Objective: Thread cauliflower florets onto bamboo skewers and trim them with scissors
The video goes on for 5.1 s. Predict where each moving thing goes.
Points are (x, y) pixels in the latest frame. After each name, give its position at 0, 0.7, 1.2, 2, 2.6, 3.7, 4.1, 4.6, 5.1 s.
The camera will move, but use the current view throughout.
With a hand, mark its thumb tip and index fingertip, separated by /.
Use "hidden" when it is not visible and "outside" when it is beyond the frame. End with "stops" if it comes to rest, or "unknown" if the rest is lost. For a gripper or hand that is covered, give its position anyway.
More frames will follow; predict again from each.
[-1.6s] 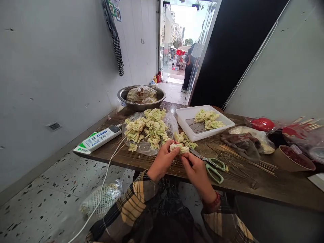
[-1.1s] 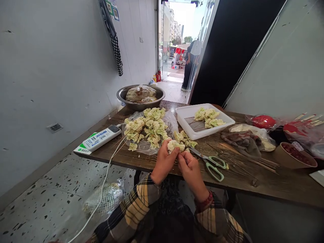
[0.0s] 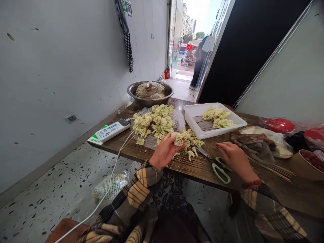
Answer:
green-handled scissors: (214, 164) (214, 164) (214, 164) (214, 164) (214, 164) (226, 166) (210, 184) (209, 186) (222, 185)
small white cauliflower floret: (179, 138) (181, 139) (179, 135) (176, 136) (177, 143) (175, 153) (182, 156) (187, 162) (204, 158)
left hand: (178, 137)/(177, 135) (183, 142)/(181, 135) (179, 137)/(178, 132) (175, 136)/(178, 130) (174, 141)/(181, 138) (180, 152)/(179, 152) (187, 155)/(187, 157) (196, 162)/(194, 162) (211, 158)/(209, 159)
right hand: (220, 148)/(215, 145) (192, 143)/(192, 144) (198, 142)/(198, 139) (199, 142)/(197, 142) (204, 145)/(203, 141) (227, 171)/(227, 161) (205, 193)/(204, 171) (204, 193)/(203, 174) (214, 189)/(215, 174)

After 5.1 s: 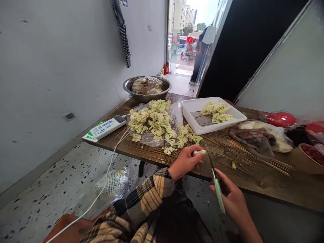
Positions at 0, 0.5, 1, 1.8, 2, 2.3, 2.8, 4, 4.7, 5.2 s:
green-handled scissors: (215, 181) (211, 178) (215, 180) (217, 184) (216, 183) (215, 183) (203, 182) (202, 174) (198, 166) (202, 167)
small white cauliflower floret: (199, 153) (189, 154) (192, 154) (213, 147) stops
left hand: (206, 154)/(204, 155) (200, 154)/(199, 154) (202, 154)/(200, 156) (172, 137)/(175, 131) (168, 135)/(171, 133) (168, 128)/(165, 129) (172, 137)/(176, 131) (176, 140)/(175, 144) (180, 146)/(181, 138) (183, 152)/(183, 146)
right hand: (209, 184)/(210, 169) (205, 186)/(205, 169) (207, 186)/(207, 171) (210, 187)/(211, 175) (209, 187)/(210, 175) (208, 188)/(209, 174) (200, 186)/(201, 170) (199, 178)/(200, 161) (195, 173)/(196, 157) (202, 175)/(201, 156)

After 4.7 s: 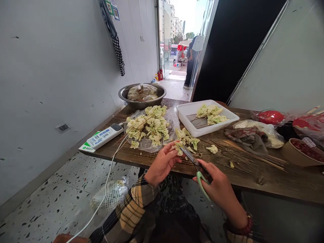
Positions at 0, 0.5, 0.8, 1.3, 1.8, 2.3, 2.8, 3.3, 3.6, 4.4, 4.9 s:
green-handled scissors: (198, 169) (202, 169) (202, 168) (201, 169) (200, 168) (203, 163) (200, 163) (210, 161) (213, 159) (205, 160) (203, 161)
green-stemmed cauliflower floret: (179, 147) (179, 149) (181, 149) (181, 151) (183, 151) (185, 151) (184, 154) (184, 151) (185, 146) (186, 146) (187, 148)
left hand: (180, 150)/(180, 142) (182, 155)/(183, 149) (184, 156)/(187, 151) (184, 156)/(188, 153) (185, 154)/(188, 153) (186, 153)/(184, 159) (185, 155)/(183, 161) (184, 152)/(185, 151) (186, 147)/(185, 143) (192, 151)/(191, 155) (193, 150)/(193, 156)
right hand: (196, 176)/(196, 160) (203, 178)/(201, 159) (201, 179)/(198, 158) (200, 178)/(197, 161) (200, 176)/(198, 163) (203, 173)/(201, 155) (199, 171)/(196, 158) (207, 165)/(205, 155) (209, 165)/(210, 151) (203, 169)/(201, 152) (203, 167)/(200, 156)

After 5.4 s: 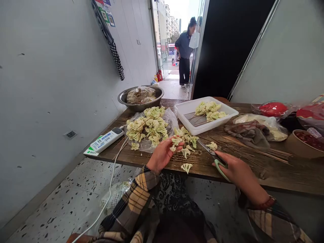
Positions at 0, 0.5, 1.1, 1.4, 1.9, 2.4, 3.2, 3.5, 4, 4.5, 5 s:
green-handled scissors: (215, 157) (206, 174) (211, 160) (213, 158) (220, 154) (206, 150) (202, 136) (202, 141) (210, 154) (211, 156) (207, 162)
long-stemmed cauliflower floret: hidden hidden hidden hidden hidden (181, 144) (187, 145) (185, 142) (185, 139) (188, 142) (183, 145)
left hand: (173, 138)/(179, 136) (172, 135)/(173, 131) (173, 132)/(175, 129) (177, 132)/(177, 129) (175, 128)/(170, 128) (182, 135)/(182, 130) (190, 151)/(189, 142) (185, 142)/(185, 141) (186, 138)/(185, 138) (190, 140)/(188, 141) (188, 144)/(188, 145)
right hand: (216, 162)/(213, 151) (217, 178)/(204, 168) (217, 167)/(212, 155) (217, 164)/(212, 153) (222, 161)/(219, 150) (202, 153)/(203, 142) (195, 140)/(198, 134) (197, 146)/(200, 137) (211, 164)/(207, 148) (210, 166)/(206, 147) (207, 168)/(202, 156)

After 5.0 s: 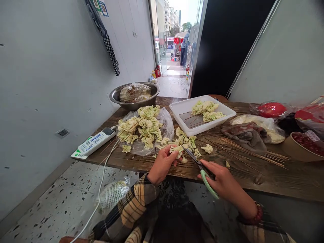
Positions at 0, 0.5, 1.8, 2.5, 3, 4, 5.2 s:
green-handled scissors: (201, 168) (205, 170) (203, 170) (203, 169) (204, 170) (198, 169) (203, 161)
long-stemmed cauliflower floret: (177, 150) (174, 155) (175, 157) (175, 156) (177, 157) (175, 159) (173, 155)
left hand: (181, 150)/(181, 150) (178, 160)/(179, 152) (177, 161)/(176, 158) (178, 162)/(178, 159) (179, 160)/(179, 160) (178, 161)/(179, 160) (175, 160)/(175, 156)
right hand: (201, 175)/(197, 162) (206, 179)/(202, 162) (205, 180)/(199, 161) (205, 179)/(198, 163) (205, 178)/(201, 165) (199, 177)/(194, 163) (202, 169)/(200, 156)

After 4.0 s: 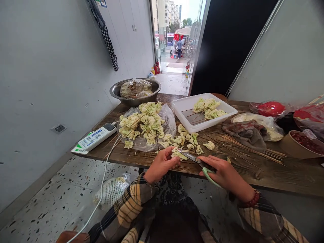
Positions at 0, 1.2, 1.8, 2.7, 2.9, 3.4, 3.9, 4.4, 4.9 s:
green-handled scissors: (201, 165) (206, 157) (209, 159) (203, 154) stops
long-stemmed cauliflower floret: (178, 155) (177, 151) (173, 145) (182, 143) (184, 139) (181, 141) (177, 140) (173, 146) (172, 146)
bamboo skewer: hidden hidden hidden hidden (232, 145) (238, 151) (207, 159) (199, 162) (199, 165)
left hand: (182, 156)/(182, 156) (179, 155)/(178, 151) (173, 151)/(172, 140) (185, 148)/(182, 140) (185, 143)/(184, 138) (180, 145)/(181, 137) (175, 141)/(180, 138) (171, 143)/(174, 139) (168, 142)/(174, 142)
right hand: (202, 172)/(196, 159) (205, 165)/(202, 152) (215, 163)/(208, 154) (231, 150)/(229, 146) (230, 147)/(229, 149) (243, 154)/(241, 152) (219, 171)/(214, 168) (213, 179)/(205, 168) (215, 185)/(207, 171)

